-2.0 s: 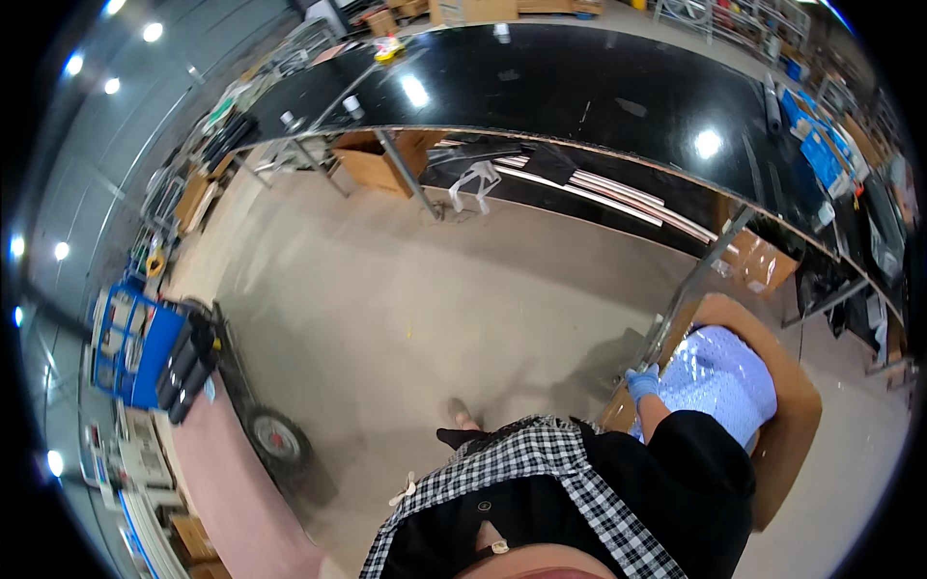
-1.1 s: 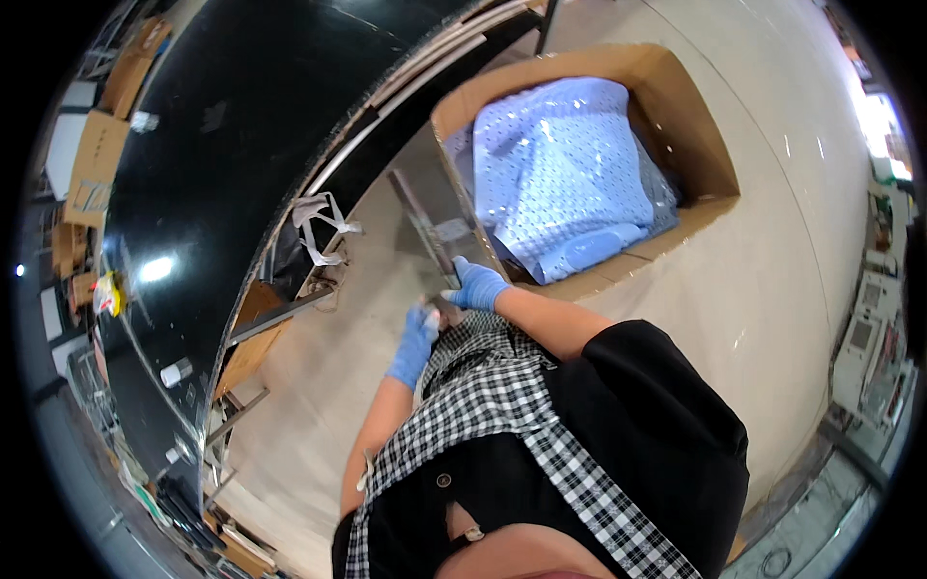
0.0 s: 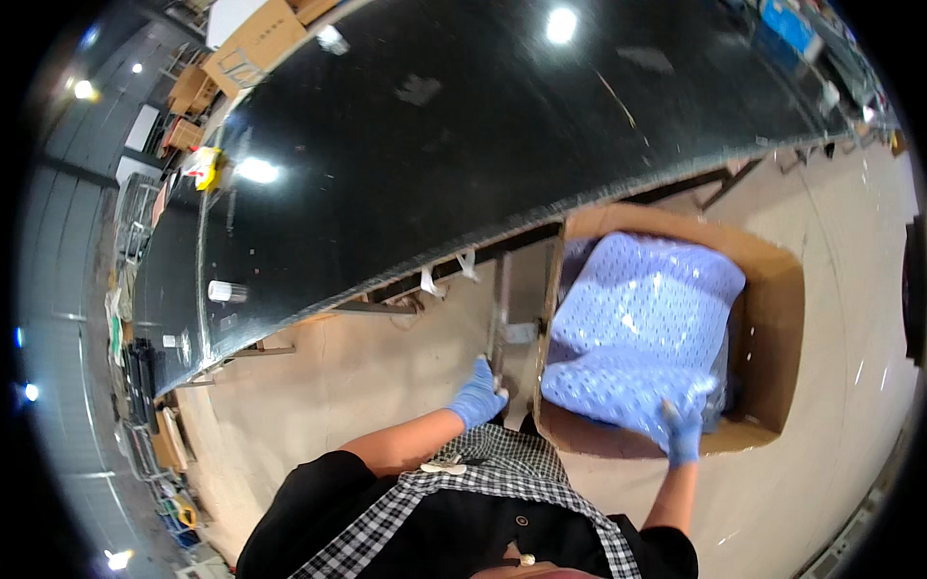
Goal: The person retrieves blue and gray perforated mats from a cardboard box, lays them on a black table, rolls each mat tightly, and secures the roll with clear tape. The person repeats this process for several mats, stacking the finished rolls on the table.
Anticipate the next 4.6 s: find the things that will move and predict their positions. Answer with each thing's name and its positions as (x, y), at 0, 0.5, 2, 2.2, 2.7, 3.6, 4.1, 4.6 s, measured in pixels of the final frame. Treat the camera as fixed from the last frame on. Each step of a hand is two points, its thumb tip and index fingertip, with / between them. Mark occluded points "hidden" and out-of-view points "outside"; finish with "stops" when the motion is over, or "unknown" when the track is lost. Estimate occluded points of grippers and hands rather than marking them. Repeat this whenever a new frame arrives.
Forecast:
small blue perforated mat: (640, 330) (669, 273) (379, 173) (380, 175) (373, 170) stops
large open cardboard box: (669, 333) (658, 290) stops
cart with metal handle: (507, 326) (428, 361) hidden hidden hidden hidden hidden hidden
left hand: (502, 393)/(479, 357) (405, 232)/(452, 216) (309, 265)/(290, 246) (348, 297)/(343, 275) (344, 280)/(349, 263) (351, 256)/(339, 253) (345, 254)/(335, 252) (332, 229)/(322, 225)
right hand: (667, 403)/(672, 395) (890, 294)/(824, 188) (375, 279)/(368, 245) (381, 281)/(379, 262) (369, 264)/(364, 253) (369, 240)/(392, 226) (375, 226)/(391, 219) (367, 211)/(380, 195)

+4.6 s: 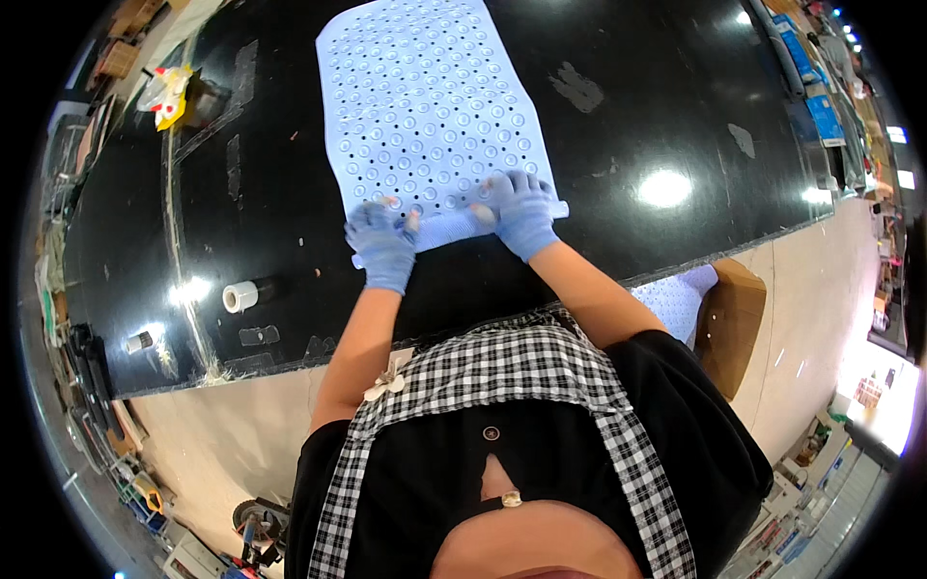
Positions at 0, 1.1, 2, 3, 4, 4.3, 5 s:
small blue perforated mat: (432, 123) (416, 83) (415, 34) (441, 172) (434, 164) stops
left hand: (404, 216)/(390, 210) (427, 132)/(413, 120) (401, 49)/(389, 47) (377, 235)/(359, 218) (442, 216)/(434, 176) stops
right hand: (476, 207)/(493, 188) (450, 140)/(459, 125) (412, 78)/(417, 47) (510, 201)/(562, 177) (406, 150)/(416, 161) (421, 129)/(420, 132) (419, 152)/(417, 147)

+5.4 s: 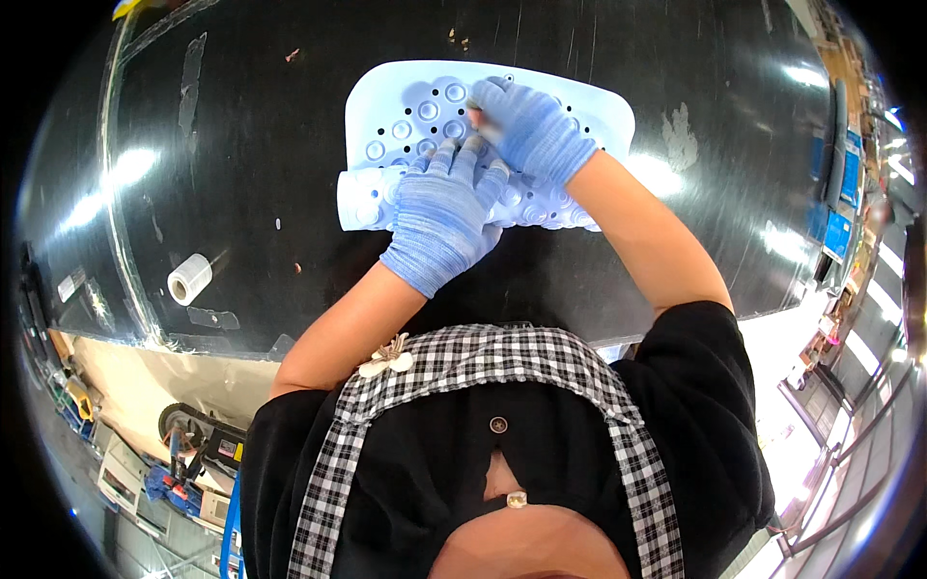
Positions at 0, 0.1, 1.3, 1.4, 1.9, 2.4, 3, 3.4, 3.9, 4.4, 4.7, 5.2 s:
small blue perforated mat: (490, 148) (485, 149) (486, 146) (485, 146) (489, 147) (491, 105) (453, 257) (453, 261) (480, 274) (480, 274) (480, 274) (476, 258)
roll of clear tape: (190, 279) (190, 279) (190, 279) (190, 279) (190, 279) (190, 279) (192, 273) (335, 264) (472, 245) (461, 288) (469, 312) (468, 298)
left hand: (491, 221)/(492, 164) (491, 222)/(491, 164) (495, 224)/(494, 167) (494, 223)/(494, 166) (496, 223)/(491, 155) (458, 129)/(457, 65) (223, 263)/(189, 259) (340, 273)/(335, 242) (479, 273)/(467, 245) (475, 285)/(481, 275) (484, 328)/(501, 311) (464, 199)/(453, 163)
right hand: (478, 121)/(482, 110) (491, 121)/(491, 112) (499, 134)/(500, 124) (497, 134)/(498, 124) (532, 160)/(545, 132) (508, 130)/(520, 65) (476, 276)/(486, 229) (465, 288)/(479, 223) (489, 227)/(490, 213) (473, 200)/(477, 195) (463, 201)/(463, 195) (468, 290)/(498, 212)

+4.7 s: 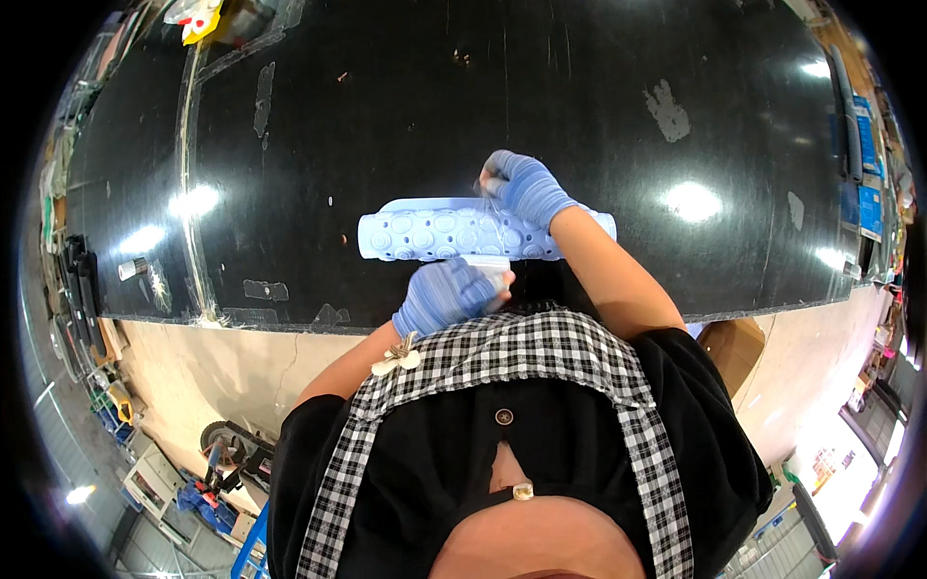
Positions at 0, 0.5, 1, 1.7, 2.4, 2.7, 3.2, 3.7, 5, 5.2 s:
small blue perforated mat: (484, 232) (487, 220) (481, 194) (479, 14) (483, 185) (513, 65) (515, 43) (746, 180) (740, 187) (740, 187)
large blue perforated mat: (695, 345) (695, 345) (695, 345) (695, 345) (695, 345) (695, 345) (695, 345) (695, 345) (674, 331) (705, 383)
roll of clear tape: (487, 275) (486, 264) (488, 236) (486, 47) (478, 230) (511, 125) (594, 240) (298, 195) (256, 218) (256, 218)
left hand: (501, 292)/(511, 265) (480, 182)/(467, 150) (497, 257)/(494, 236) (501, 56)/(490, 53) (484, 238)/(481, 223) (521, 102)/(522, 102) (577, 246)/(603, 192) (303, 188)/(277, 179) (591, 315)/(634, 280) (598, 320)/(628, 284)
right hand: (483, 188)/(483, 184) (487, 258)/(506, 183) (477, 218)/(502, 140) (525, 36)/outside (539, 203)/(544, 133) (506, 100)/(523, 50) (514, 71)/(525, 24) (721, 193)/(749, 177) (654, 373)/(649, 366) (731, 426)/(728, 413)

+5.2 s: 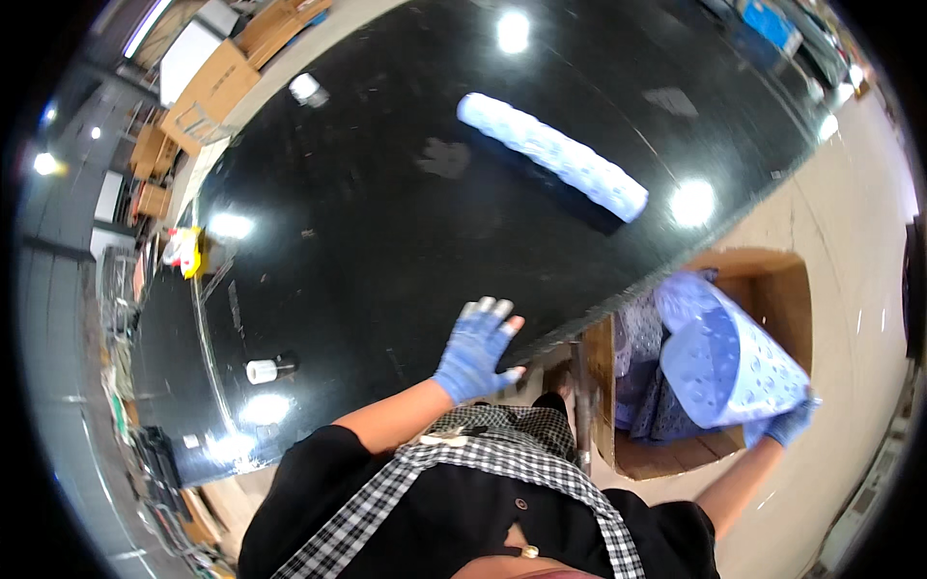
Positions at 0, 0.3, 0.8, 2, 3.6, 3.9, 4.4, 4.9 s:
large blue perforated mat: (724, 359) (831, 415) (217, 345) (273, 303) (259, 256) (307, 297) (334, 306) (348, 323)
left hand: (512, 371)/(511, 323) (326, 346)/(295, 320) (246, 365)/(225, 355) (203, 261)/(212, 262) (123, 271)/(126, 264) (328, 364)/(302, 334) (379, 415)/(377, 409) (388, 403)/(392, 393)

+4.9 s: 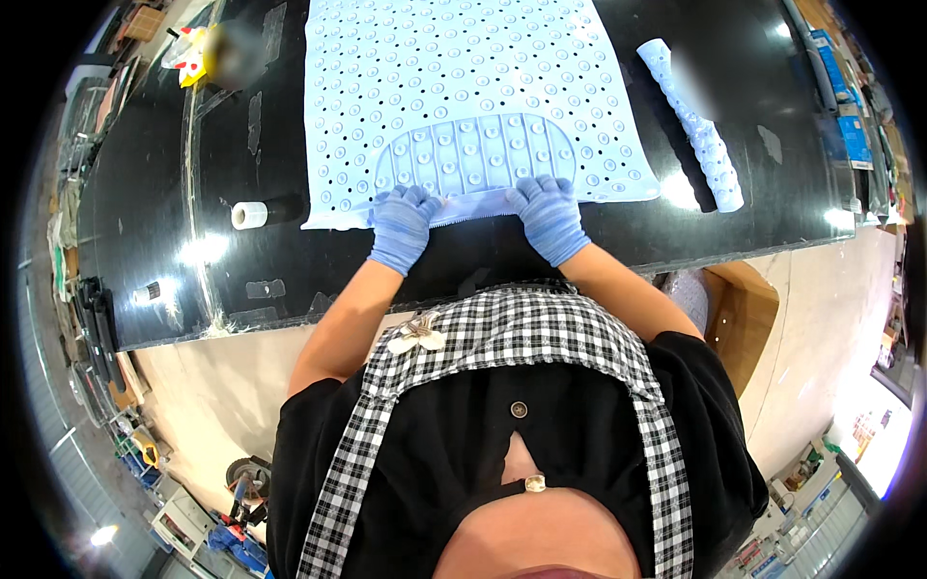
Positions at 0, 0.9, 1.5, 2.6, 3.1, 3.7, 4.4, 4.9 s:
large blue perforated mat: (466, 101) (466, 92) (465, 87) (462, 68) (468, 46) (469, 16) outside (459, 120)
left hand: (427, 211)/(433, 202) (443, 170)/(422, 172) (403, 182)/(377, 187) (411, 199)/(388, 174) (382, 117)/(366, 120) (441, 83)/(426, 60) (427, 39)/(423, 12) (444, 246)/(442, 200)
right hand: (522, 211)/(510, 195) (527, 173)/(546, 155) (544, 168)/(566, 159) (540, 172)/(566, 153) (524, 107)/(543, 96) (499, 36)/(518, 42) (474, 31)/(472, 4) (502, 241)/(495, 197)

